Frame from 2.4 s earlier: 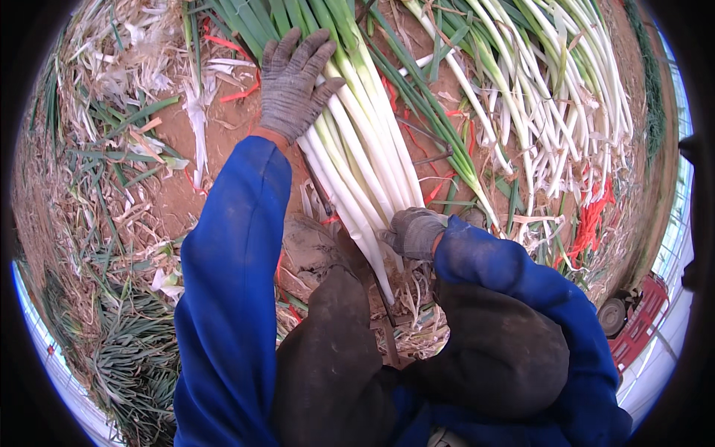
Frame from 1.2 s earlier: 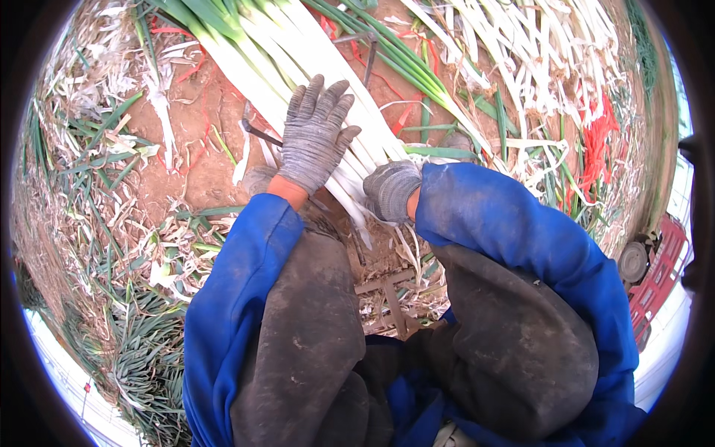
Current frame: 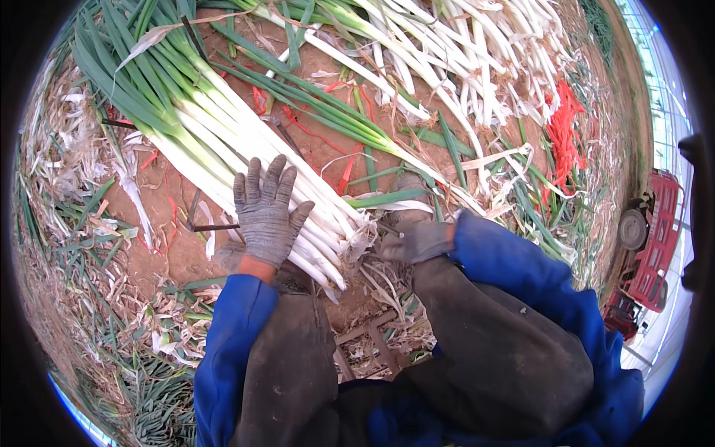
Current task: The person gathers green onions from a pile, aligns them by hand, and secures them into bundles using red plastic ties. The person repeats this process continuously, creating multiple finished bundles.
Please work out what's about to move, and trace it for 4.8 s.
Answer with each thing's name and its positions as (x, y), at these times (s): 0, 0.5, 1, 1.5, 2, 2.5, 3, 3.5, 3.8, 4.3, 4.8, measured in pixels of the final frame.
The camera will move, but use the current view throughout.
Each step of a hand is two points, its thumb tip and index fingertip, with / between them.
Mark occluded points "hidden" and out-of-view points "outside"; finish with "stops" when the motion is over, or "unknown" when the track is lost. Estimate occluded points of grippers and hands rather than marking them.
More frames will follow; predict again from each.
single green onion: (393, 148) (393, 148) (393, 148) (393, 148) (393, 148) (393, 148) (393, 148) (393, 148) (393, 148) (432, 106) (309, 55)
left hand: (307, 201)/(290, 167) (306, 202)/(289, 170) (304, 203)/(288, 170) (291, 231)/(288, 209) (206, 194)/(212, 176) (202, 187)/(207, 168) (175, 164)/(178, 147) (186, 174)/(188, 158) (187, 170)/(188, 152) (282, 163)/(285, 147) (399, 152)/(398, 144)
right hand: (388, 250)/(389, 244) (390, 235)/(402, 242) (335, 294)/(353, 286) (338, 288)/(346, 277) (342, 284)/(335, 281) (341, 286)/(336, 278) (333, 292)/(341, 286) (317, 282)/(321, 277) (402, 213)/(399, 215) (444, 126)/(449, 120) (334, 41)/(335, 24)

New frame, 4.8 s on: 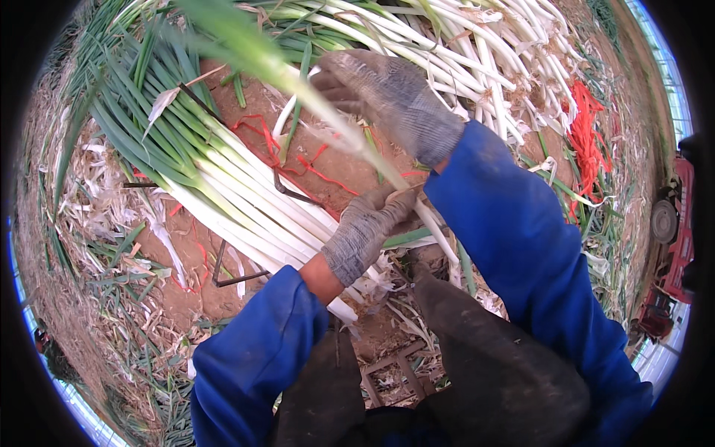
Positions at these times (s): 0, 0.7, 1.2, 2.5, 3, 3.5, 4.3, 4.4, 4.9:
single green onion: (318, 106) (279, 125) outside (429, 142) (379, 127) (449, 158) (444, 143) (443, 148) (453, 139)
handful of green onions: hidden (400, 74) (400, 74) (405, 37) (390, 52) (406, 137) (410, 157) (407, 159) (419, 152)
left hand: (417, 198)/(418, 185) (384, 179)/(388, 170) (621, 279)/(578, 265) (474, 202)/(484, 207) (437, 176)/(438, 180) (454, 206)/(457, 201) (462, 229)/(461, 218) (458, 232)/(459, 217) (466, 236)/(468, 216)
right hand: (338, 93)/(339, 71) (448, 205)/(456, 200) (474, 297)/(475, 291) (461, 80)/(470, 58) (447, 126)/(454, 108) (495, 259)/(484, 253) (484, 257)/(476, 245) (485, 273)/(477, 264) (482, 266)/(473, 268)

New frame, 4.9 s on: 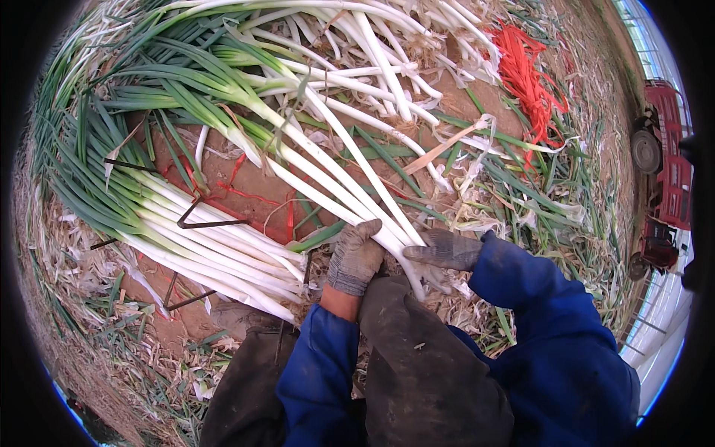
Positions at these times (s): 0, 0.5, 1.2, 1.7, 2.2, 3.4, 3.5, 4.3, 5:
handful of green onions: (299, 154) (295, 145) (586, 174) (230, 54) (241, 117) (243, 155) (239, 153) (261, 153) (266, 152)
thick green onions: hidden hidden hidden hidden (323, 39) (575, 154) (592, 156) hidden (260, 114)
left hand: (377, 221)/(382, 198) (381, 206)/(388, 187) (403, 6)/outside (345, 128)/(358, 109) (348, 168)/(351, 155) (373, 181)/(378, 168) (373, 182)/(378, 168) (385, 181)/(394, 169) (382, 194)/(377, 178)
right hand: (407, 247)/(406, 248) (421, 259)/(420, 254) (594, 346)/(599, 320) (368, 198)/(380, 199) (364, 62)/(379, 51) (634, 240)/(637, 231) (650, 237)/(654, 227) unknown

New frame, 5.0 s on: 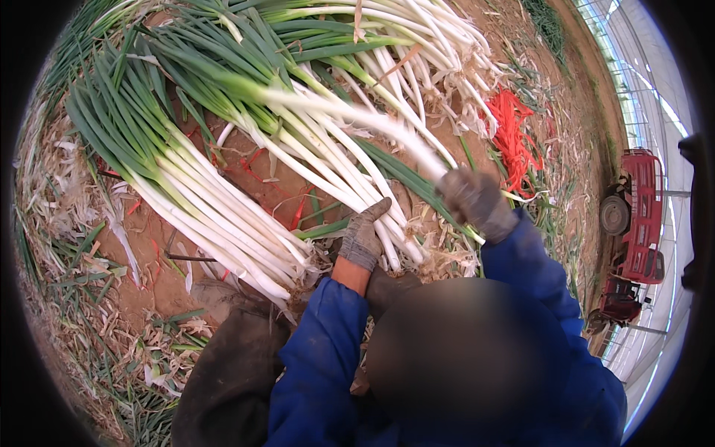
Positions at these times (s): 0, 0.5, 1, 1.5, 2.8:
handful of green onions: (302, 143) (309, 143) (322, 140) (327, 154) (318, 147)
thick green onions: (324, 106) (332, 116) (336, 109) (344, 128) (331, 120)
left hand: (388, 203)/(383, 191) (396, 209)/(390, 199) (410, 222)/(407, 204) (385, 204)/(392, 198) (362, 193)/(373, 186)
right hand: (443, 179)/(442, 197) (406, 216)/(406, 193) (406, 208)/(406, 203) (422, 239)/(419, 227) (405, 244)/(407, 235)

